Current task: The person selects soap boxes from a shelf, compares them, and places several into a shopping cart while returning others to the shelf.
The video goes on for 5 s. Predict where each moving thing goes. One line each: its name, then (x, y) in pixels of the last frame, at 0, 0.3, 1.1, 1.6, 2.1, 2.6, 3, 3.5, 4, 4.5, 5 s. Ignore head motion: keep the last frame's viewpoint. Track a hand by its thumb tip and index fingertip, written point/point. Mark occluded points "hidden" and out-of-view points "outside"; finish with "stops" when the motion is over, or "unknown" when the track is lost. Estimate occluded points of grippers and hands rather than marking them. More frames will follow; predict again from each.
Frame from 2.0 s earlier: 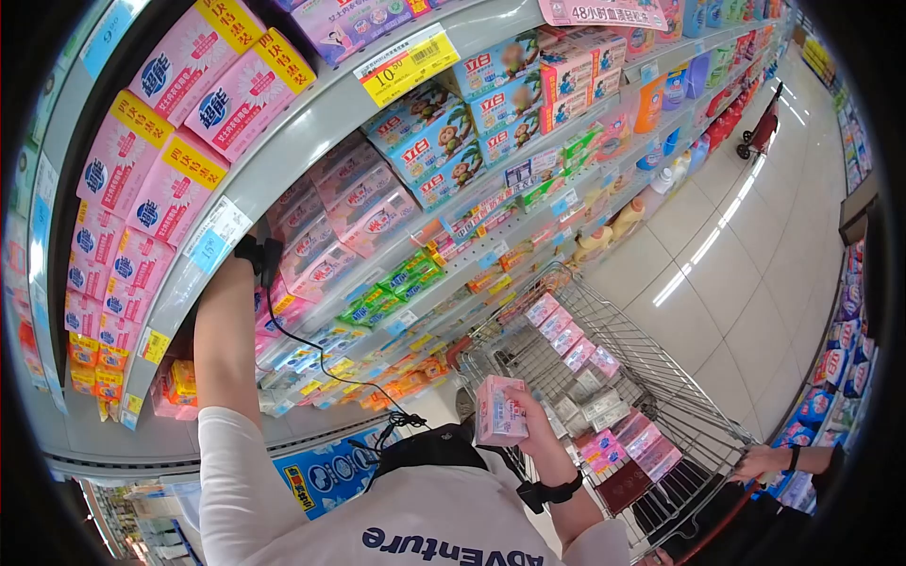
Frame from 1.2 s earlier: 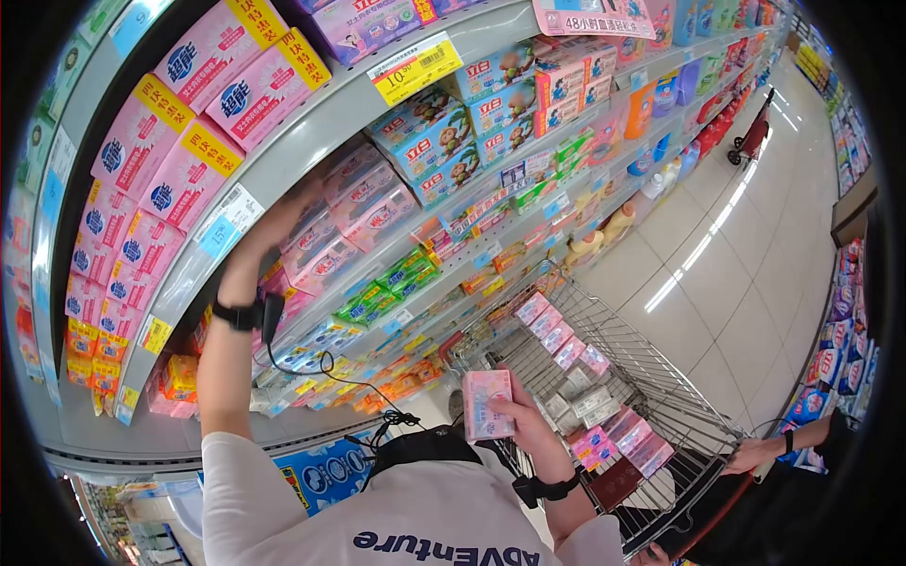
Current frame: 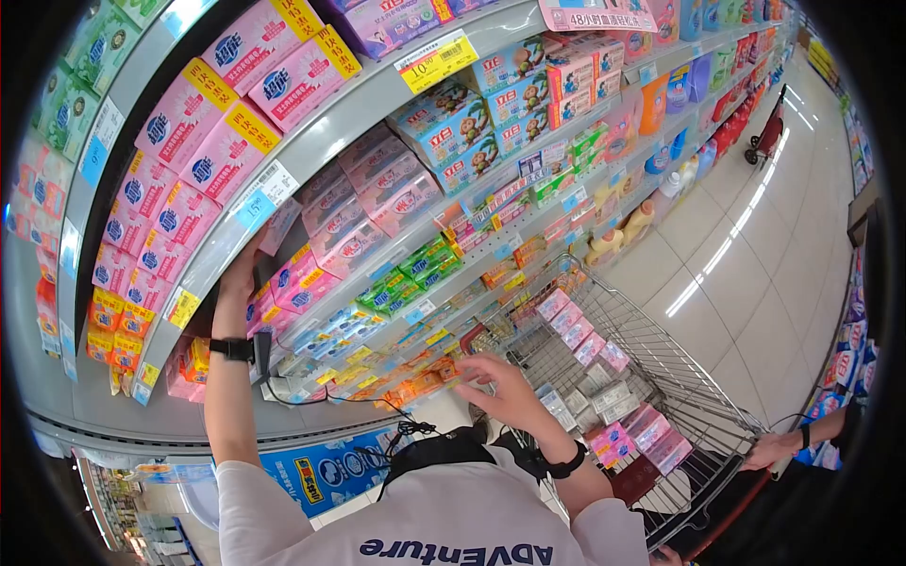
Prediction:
pink soap box: (614, 355) (614, 355) (614, 355) (614, 355) (614, 355) (614, 355) (614, 355) (612, 351) (565, 351) (486, 356) (466, 357)
left hand: (261, 228)/(249, 215) (245, 191)/(243, 182) (330, 141)/(326, 121) (347, 136)/(348, 117) (350, 135)/(357, 119) (365, 233)/(381, 200) (395, 372)/(398, 357) (414, 411)/(419, 402) (548, 388)/(540, 348) (469, 350)/(478, 349) (455, 369)/(472, 354)
right hand: (460, 392)/(460, 367) (470, 395)/(470, 375) (490, 386)/(492, 372) (509, 391)/(511, 378) (511, 392)/(514, 379) (544, 383)/(547, 374) (582, 357)/(592, 353) (608, 361)/(621, 346) (559, 364)/(570, 357) (577, 343)/(601, 330) (585, 345)/(603, 339)

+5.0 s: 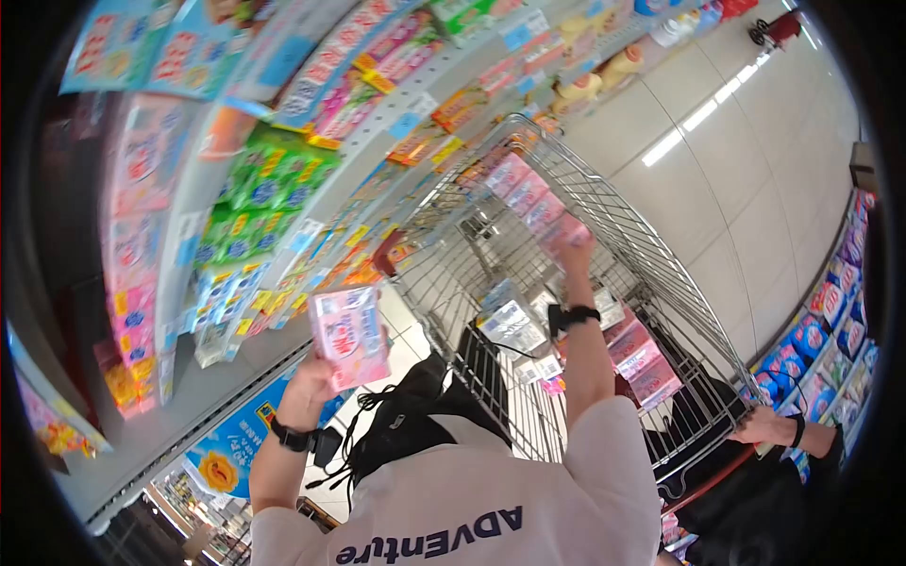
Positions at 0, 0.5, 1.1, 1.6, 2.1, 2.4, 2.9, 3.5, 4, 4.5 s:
pink soap box: (350, 337) (305, 396) (217, 400) (142, 401) (124, 391) (93, 376) (68, 308) (79, 250) (77, 238) hidden
pink soap box: (566, 236) (523, 333) (419, 380) (447, 362) (426, 374) (332, 416) (49, 259) (103, 156) (98, 154) (80, 113)
left hand: (330, 372)/(371, 310) (277, 430)/(337, 344) (197, 421)/(239, 353) (141, 437)/(142, 352) (125, 423)/(110, 352) (91, 399)/(82, 345) (66, 324)/(55, 285) (71, 259)/(73, 230) (68, 236)/(68, 206) unknown
right hand: (554, 234)/(578, 224) (522, 396)/(556, 304) (402, 448)/(433, 344) (436, 411)/(448, 346) (408, 422)/(427, 347) (305, 472)/(297, 363) unknown

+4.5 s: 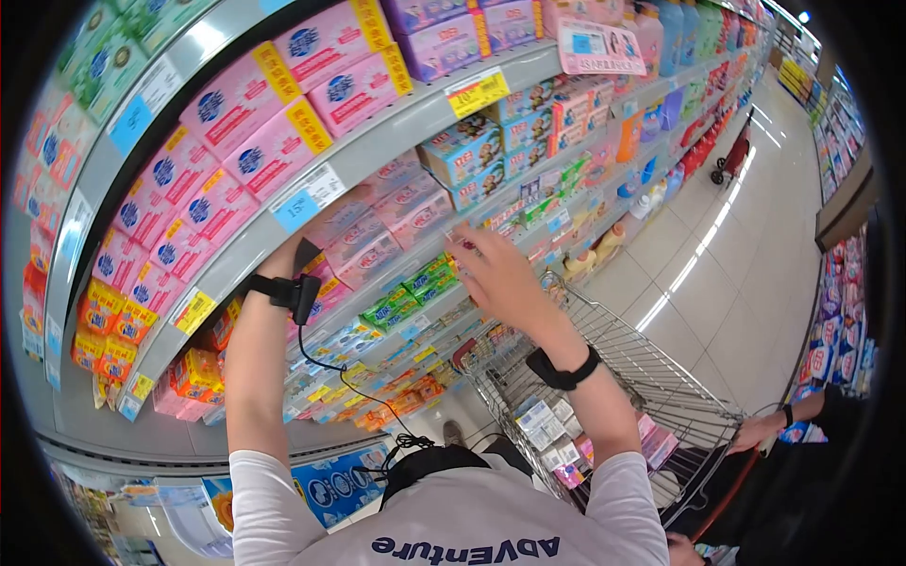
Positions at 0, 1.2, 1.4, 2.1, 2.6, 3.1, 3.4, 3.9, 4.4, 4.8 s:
pink soap box: (559, 345) (559, 345) (559, 345) (559, 345) (559, 345) (561, 343) (561, 341) (565, 342) (575, 340) (573, 378)
pink soap box: (547, 333) (547, 333) (547, 333) (547, 333) (547, 333) (547, 333) (549, 329) (551, 329) (561, 337) (542, 368)
right hand: (470, 274)/(453, 245) (541, 367)/(540, 347) (540, 371)/(540, 351) (538, 397)/(539, 380) (538, 402)/(541, 389) (545, 340)/(574, 339) (538, 328)/(572, 334) (542, 329)/(570, 330) (585, 344)/(573, 335) (588, 395)/(564, 369)

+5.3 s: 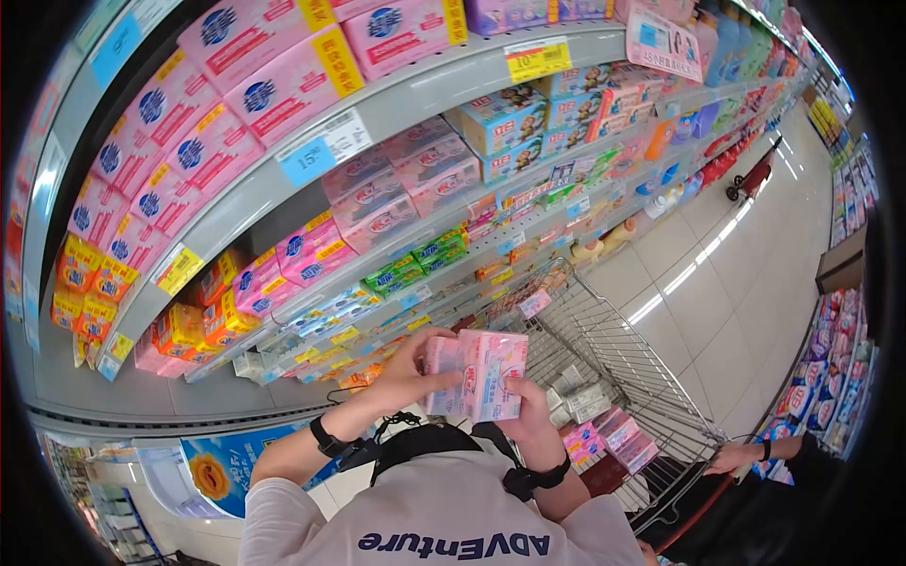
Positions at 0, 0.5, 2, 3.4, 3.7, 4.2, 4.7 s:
pink soap box: (495, 375) (466, 283) (404, 151) hidden hidden hidden (444, 130)
pink soap box: (446, 375) (336, 296) (365, 171) hidden hidden hidden (355, 165)
left hand: (460, 380)/(451, 338) (297, 278)/(311, 262) (354, 175)/(349, 187) (407, 360)/(407, 344) (405, 368)/(407, 356) (424, 370)/(430, 357) (458, 363)/(465, 319)
right hand: (508, 381)/(478, 358) (470, 305)/(481, 232) (418, 132)/(404, 114) (522, 312)/(537, 296) (518, 303)/(532, 292) (536, 319)/(549, 322) (551, 342)/(565, 315)

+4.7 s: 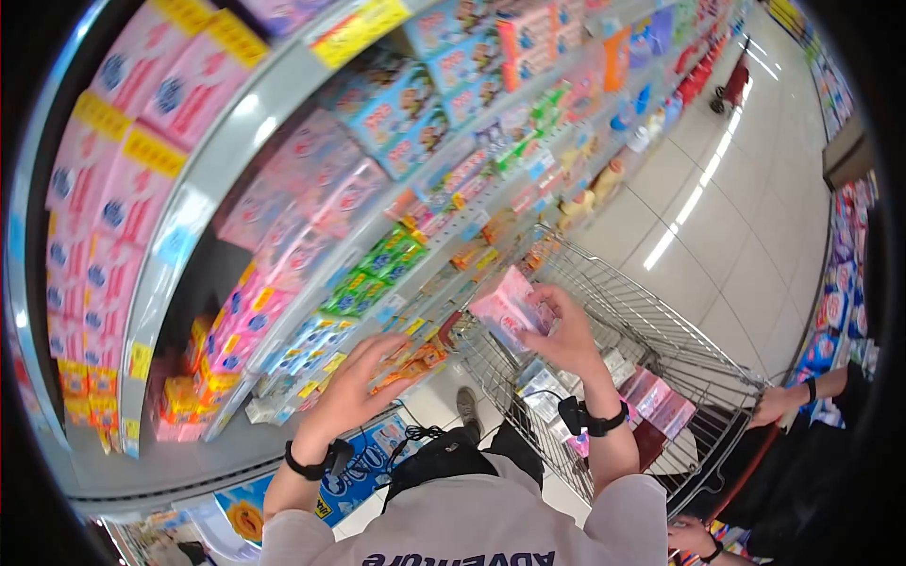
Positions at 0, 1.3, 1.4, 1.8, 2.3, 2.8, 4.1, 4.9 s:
left hand: (409, 387)/(403, 339) (173, 222)/(168, 211) (184, 206)/(178, 196) (202, 181)/(209, 168) (202, 191)/(197, 175) (243, 225)/(232, 165) (234, 213)/(228, 177) (304, 261)/(281, 224)
right hand: (523, 336)/(533, 301) (359, 267)/(348, 244) (363, 269)/(354, 247) (398, 273)/(390, 250) (399, 278)/(391, 257) (289, 215)/(294, 191) (275, 209)/(278, 186) (661, 409)/(689, 408)

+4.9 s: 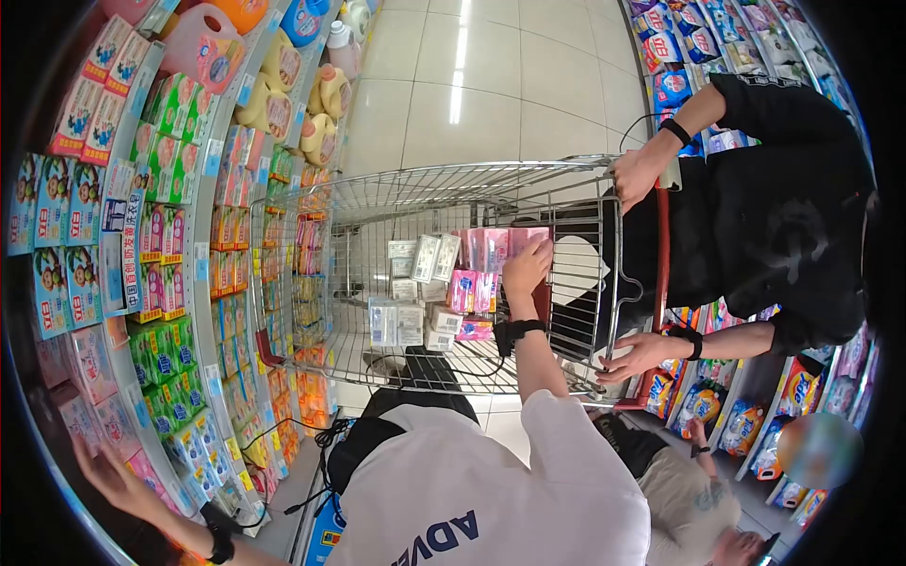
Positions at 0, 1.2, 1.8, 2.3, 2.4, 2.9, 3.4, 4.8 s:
pink wrapped soap pack: (529, 243) (97, 409) (48, 377) (55, 370) (55, 365) (77, 439) hidden hidden
pink wrapped soap pack: (495, 249) (491, 246) (434, 248) (232, 365) (178, 394) (69, 388) (64, 366) (64, 366)
pink wrapped soap pack: (476, 249) (476, 249) hidden hidden hidden hidden hidden (371, 257)
left hand: (100, 446)/(78, 436) (121, 425)/(78, 405) (45, 384)/(35, 371) (54, 373)/(41, 367) (59, 373)/(46, 367) (89, 434)/(71, 427) (79, 410)/(59, 418) (249, 433)/(216, 402)
right hand: (513, 255)/(542, 235) (475, 247)/(510, 232) (433, 267)/(447, 225) (249, 392)/(203, 350) (198, 419)/(141, 389) (58, 396)/(50, 409) (94, 397)/(69, 400) (380, 280)/(383, 245)

